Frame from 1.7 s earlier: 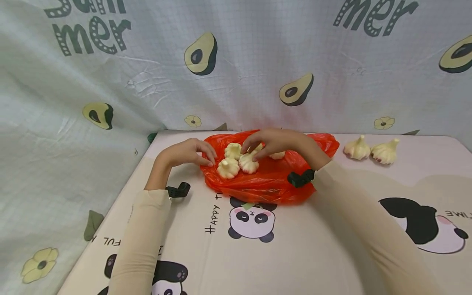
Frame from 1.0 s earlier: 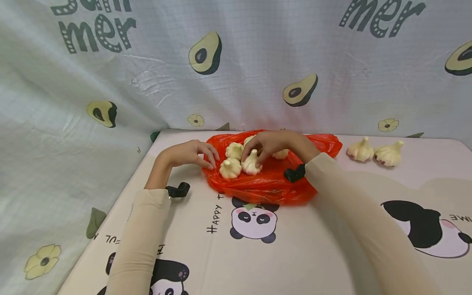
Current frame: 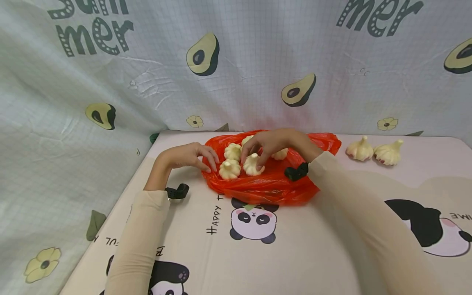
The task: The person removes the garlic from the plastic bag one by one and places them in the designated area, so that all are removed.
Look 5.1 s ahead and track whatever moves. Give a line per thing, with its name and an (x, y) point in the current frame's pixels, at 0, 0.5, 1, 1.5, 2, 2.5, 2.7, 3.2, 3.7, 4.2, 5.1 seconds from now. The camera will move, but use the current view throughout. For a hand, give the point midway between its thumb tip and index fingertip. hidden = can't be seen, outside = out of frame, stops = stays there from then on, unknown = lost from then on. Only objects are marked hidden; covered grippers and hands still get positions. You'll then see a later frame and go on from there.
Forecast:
white garlic bulb: (254, 166) (262, 162) (279, 167) (301, 167) (312, 170) (321, 172) (326, 172) (332, 173) (339, 172) (349, 173) (367, 167)
right hand: (246, 167) (257, 163) (274, 169) (296, 168) (307, 173) (316, 175) (320, 175) (326, 176) (334, 176) (343, 175) (361, 169)

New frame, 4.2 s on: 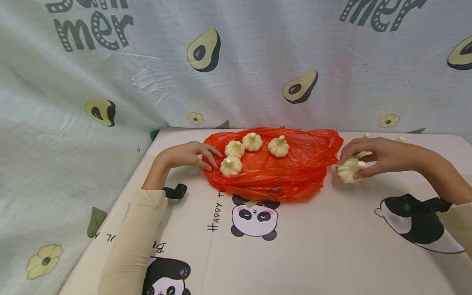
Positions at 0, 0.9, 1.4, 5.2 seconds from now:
white garlic bulb: (350, 170) (368, 165) (383, 167) hidden
right hand: (345, 173) (362, 167) (376, 169) unknown

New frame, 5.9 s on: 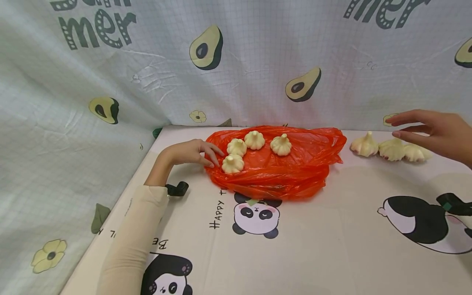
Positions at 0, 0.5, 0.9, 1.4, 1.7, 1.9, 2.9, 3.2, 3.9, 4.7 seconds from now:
white garlic bulb: (254, 139) (254, 139) (254, 139) (254, 139) (254, 139) (254, 139) (254, 139) (254, 139) (254, 141) (273, 128)
right hand: (386, 129) (357, 141) (338, 143) (312, 142) (291, 140) (277, 134) (253, 134) (250, 136) (248, 142) (266, 131)

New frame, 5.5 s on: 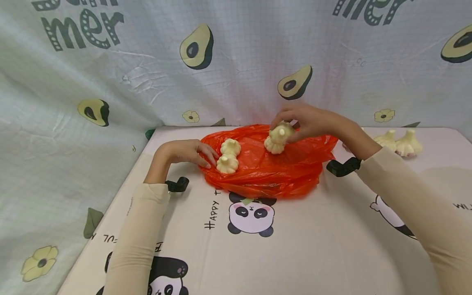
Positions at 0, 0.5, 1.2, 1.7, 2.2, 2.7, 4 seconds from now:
white garlic bulb: (281, 133) (294, 140) (312, 145) (320, 147) (329, 148) (339, 151) (369, 158)
right hand: (276, 137) (288, 144) (305, 148) (313, 151) (322, 152) (334, 154) (362, 161)

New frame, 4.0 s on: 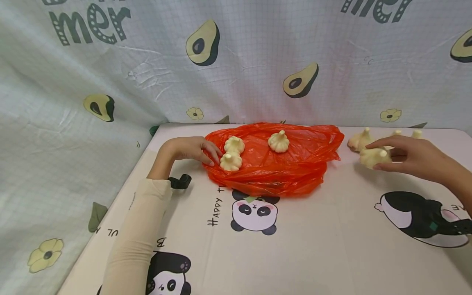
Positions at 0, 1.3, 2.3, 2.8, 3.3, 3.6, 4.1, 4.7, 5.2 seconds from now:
white garlic bulb: (375, 158) (418, 161) (423, 165) stops
right hand: (367, 160) (409, 158) (415, 161) (413, 160) (408, 148) (402, 145) (381, 145) (353, 147) (330, 141)

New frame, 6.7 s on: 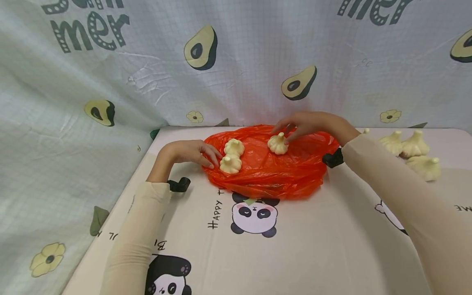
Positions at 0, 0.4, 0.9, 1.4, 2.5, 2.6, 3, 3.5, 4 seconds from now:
white garlic bulb: (278, 144) (278, 144) (278, 144) (281, 143) (300, 155) (304, 158) (322, 166) (343, 173) (358, 173)
right hand: (276, 140) (274, 143) (273, 145) (277, 144) (296, 157) (300, 160) (317, 168) (341, 176) (354, 176)

